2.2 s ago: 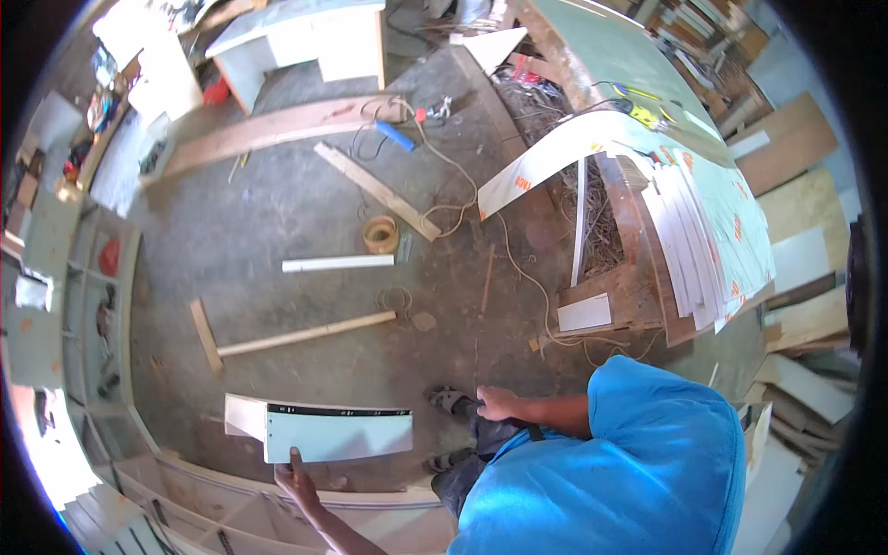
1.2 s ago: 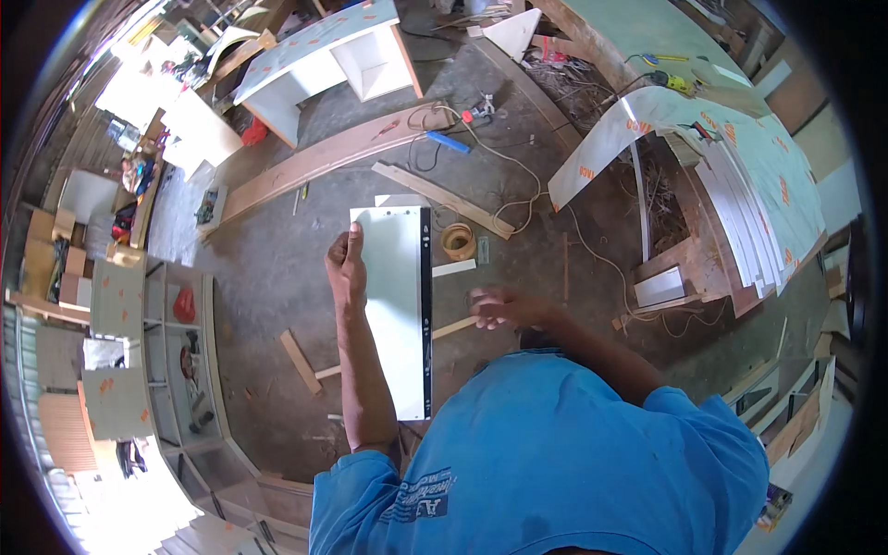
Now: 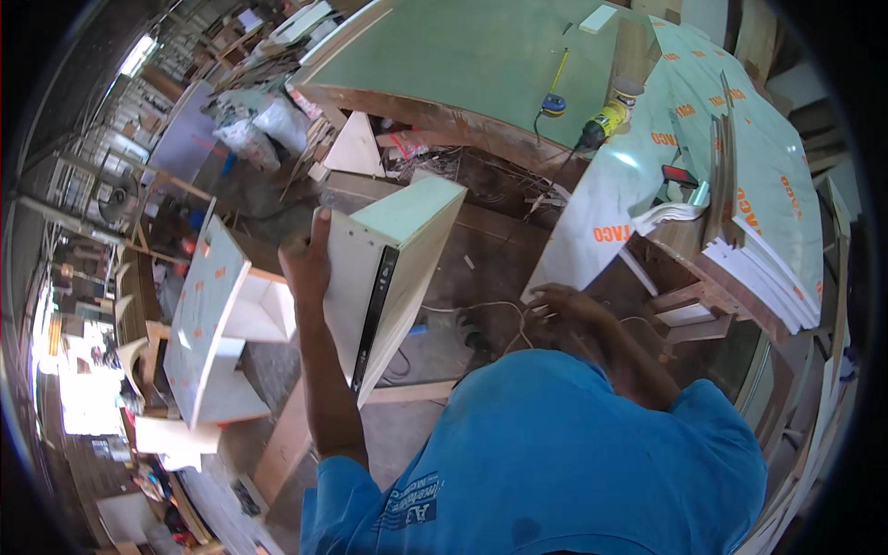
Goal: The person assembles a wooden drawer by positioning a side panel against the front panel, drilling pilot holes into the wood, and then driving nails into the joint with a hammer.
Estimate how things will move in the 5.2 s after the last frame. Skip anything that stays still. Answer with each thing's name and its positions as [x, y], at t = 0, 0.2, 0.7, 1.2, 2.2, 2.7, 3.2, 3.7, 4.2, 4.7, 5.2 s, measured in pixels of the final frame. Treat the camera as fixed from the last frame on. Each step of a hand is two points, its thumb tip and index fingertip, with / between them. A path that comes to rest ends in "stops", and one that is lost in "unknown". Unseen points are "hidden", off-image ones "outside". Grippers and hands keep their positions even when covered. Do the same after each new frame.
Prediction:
white wooden drawer with black slide rail: [386, 275] [356, 195] [343, 70] [417, 16] [438, 46] [431, 45] [431, 45] hidden hidden hidden hidden
left hand: [319, 209]/[318, 242] [306, 127]/[299, 162] [350, 8]/[328, 33] outside [481, 93]/[466, 86] [473, 60]/[464, 74] [453, 223]/[461, 217] [489, 271]/[491, 256] [493, 401]/[501, 388] [442, 526]/[457, 507] outside/[413, 552]
right hand: [541, 292]/[532, 294] [541, 258]/[539, 262] [536, 266]/[537, 272] [553, 257]/[553, 266] [486, 291]/[482, 293] [408, 312]/[407, 315] [386, 305]/[383, 311] [382, 387]/[381, 385] [363, 426]/[368, 421] [323, 431]/[326, 426] [332, 458]/[333, 454]

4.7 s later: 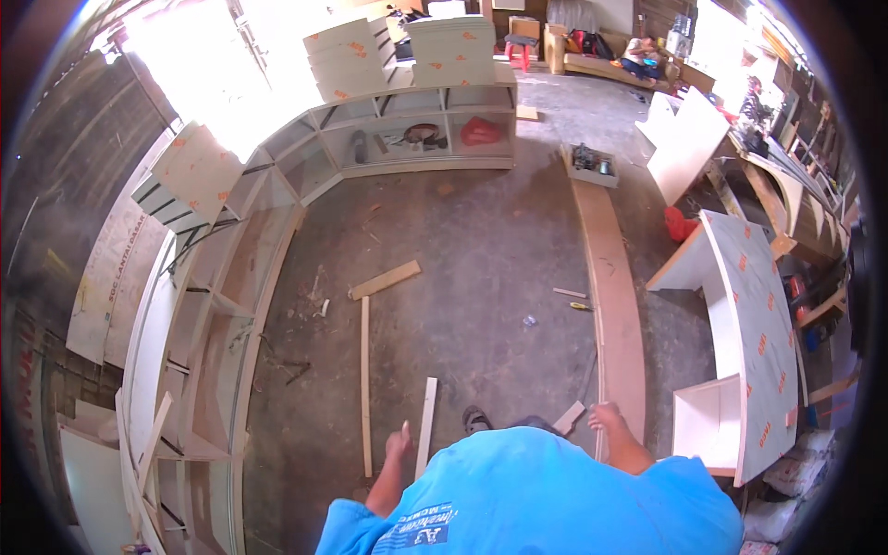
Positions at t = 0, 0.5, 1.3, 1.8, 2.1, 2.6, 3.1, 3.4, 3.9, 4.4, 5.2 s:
blue cordless drill: [438, 143] [438, 143] [438, 143] [438, 143] [438, 143] [438, 143] [438, 143] [442, 139] [431, 141] [416, 143] [422, 134]
left hand: [407, 422]/[410, 441] [415, 331]/[411, 344] [414, 248]/[415, 260] [390, 179]/[389, 189] [401, 185]/[404, 195] [447, 168]/[454, 187] [445, 171]/[445, 185] [431, 168]/[430, 181] [446, 178]/[441, 192] [444, 166]/[443, 179] [437, 165]/[421, 158]
right hand: [588, 407]/[588, 412] [562, 374]/[563, 378] [491, 200]/[492, 204] [502, 174]/[510, 178] [465, 144]/[470, 145] [447, 149]/[447, 149] [440, 146]/[440, 141] [436, 146]/[436, 141] [431, 144]/[435, 137] [418, 149]/[419, 147] [408, 129]/[406, 135]

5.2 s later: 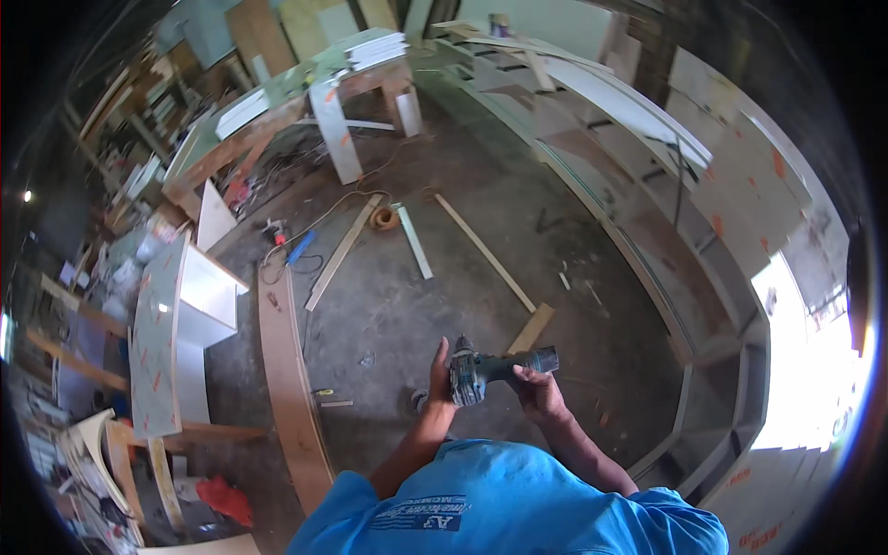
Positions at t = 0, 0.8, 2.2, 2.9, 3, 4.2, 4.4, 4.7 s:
blue cordless drill: [488, 372] [339, 262] [375, 270] [401, 205] [402, 202] hidden hidden [307, 151]
left hand: [442, 339]/[479, 350] [329, 260]/[337, 263] [297, 203]/[295, 210] [298, 213]/[298, 221] [298, 214]/[298, 222] [267, 217]/[265, 223] [261, 218]/[261, 223] [236, 158]/[234, 164]
right hand: [520, 370]/[517, 359] [355, 275]/[342, 241] [368, 287]/[374, 296] [400, 226]/[406, 226] [403, 222]/[409, 223] [327, 171]/[334, 172] [322, 168]/[329, 169] [310, 159]/[314, 160]

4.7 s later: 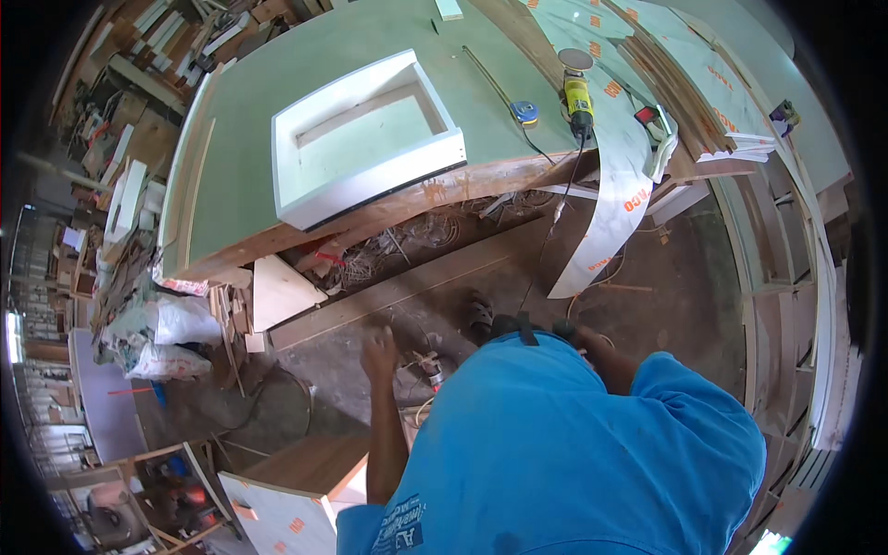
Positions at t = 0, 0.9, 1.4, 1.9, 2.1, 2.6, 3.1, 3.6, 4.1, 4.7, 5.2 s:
white wooden drawer with black slide rail: [364, 139] [350, 132] [342, 58] [345, 57] [345, 60] [344, 60] [348, 59] [345, 58] [321, 55] [314, 60] [329, 51]
blue cordless drill: [566, 334] [553, 236] [513, 82] outside outside outside outside outside outside outside outside
left hand: [388, 332]/[377, 336] [397, 139]/[368, 142] [357, 3]/[320, 20] outside/[329, 13] outside/[334, 14] outside/[333, 13] outside/[335, 13] outside/[334, 11] [396, 6]/outside outside [313, 18]/[312, 19]
right hand: [564, 345]/[565, 336] [539, 234]/[542, 229] [485, 99]/[494, 90] outside outside outside outside outside outside outside outside

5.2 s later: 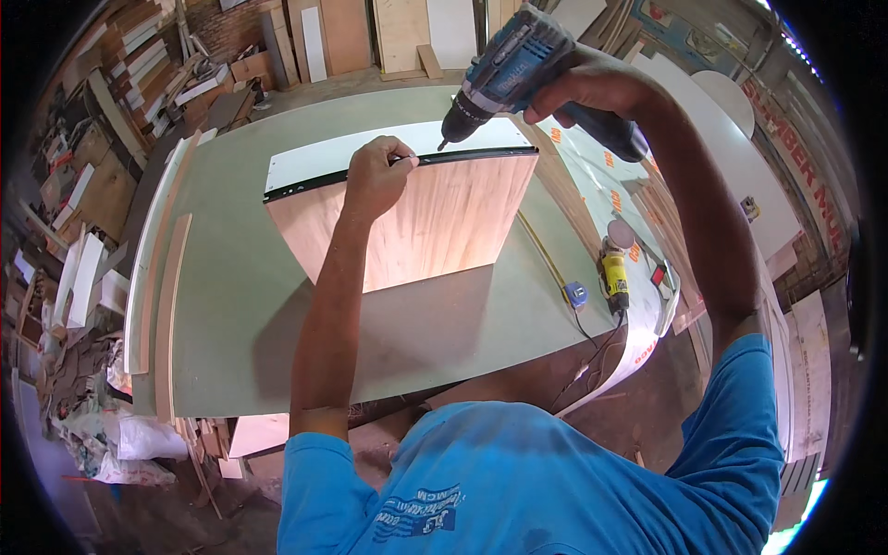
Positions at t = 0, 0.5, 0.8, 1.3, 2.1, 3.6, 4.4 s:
white wooden drawer with black slide rail: [405, 205] [404, 208] [402, 210] [401, 207] [397, 196] [401, 183] [399, 183]
blue cordless drill: [524, 69] [491, 73] [485, 76] [468, 62] [477, 62] [456, 60] [475, 55]
left hand: [412, 162]/[406, 159] [413, 161]/[407, 157] [415, 164]/[408, 160] [417, 163]/[410, 159] [417, 167]/[409, 165] [414, 167]/[410, 164] [434, 162]/[428, 160]
right hand: [534, 116]/[531, 108] [504, 116]/[500, 111] [500, 121]/[492, 114] [488, 104]/[494, 104] [495, 98]/[488, 89] [484, 88]/[455, 83] [502, 91]/[486, 82]

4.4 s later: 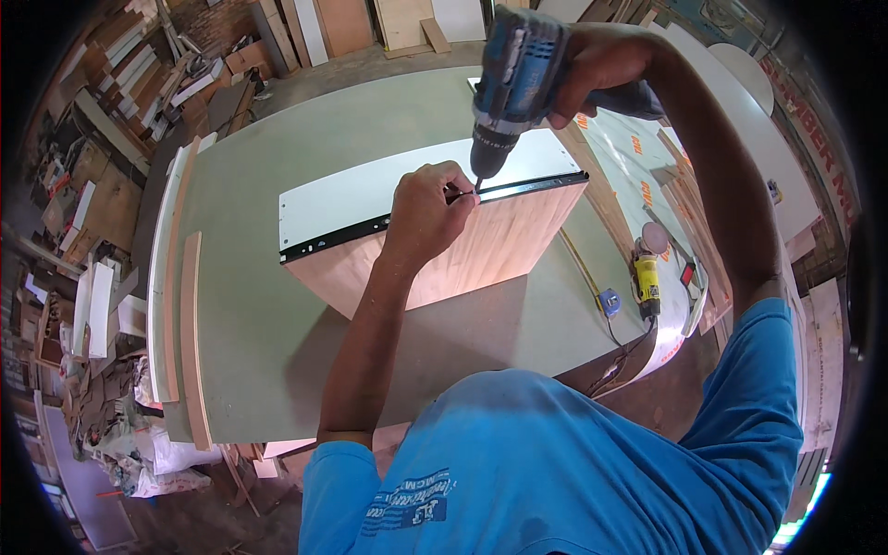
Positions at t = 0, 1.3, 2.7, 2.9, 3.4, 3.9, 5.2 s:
white wooden drawer with black slide rail: [433, 222] [405, 237] [408, 232] [405, 231] [375, 246] [394, 245] [425, 238]
blue cordless drill: [524, 72] [386, 61] [301, 120] [282, 123] [261, 131] [300, 86] [522, 79]
left hand: [473, 197]/[465, 193] [471, 192]/[482, 174] [486, 185]/[487, 167] [477, 180]/[474, 158] [394, 244]/[402, 248] [319, 242]/[320, 235] [333, 227]/[314, 233]
right hand: [561, 126]/[537, 107] [428, 118]/[405, 90] [354, 158]/[350, 142] [334, 164]/[330, 146] [303, 172]/[289, 161] [340, 137]/[328, 114] [560, 145]/[520, 101]

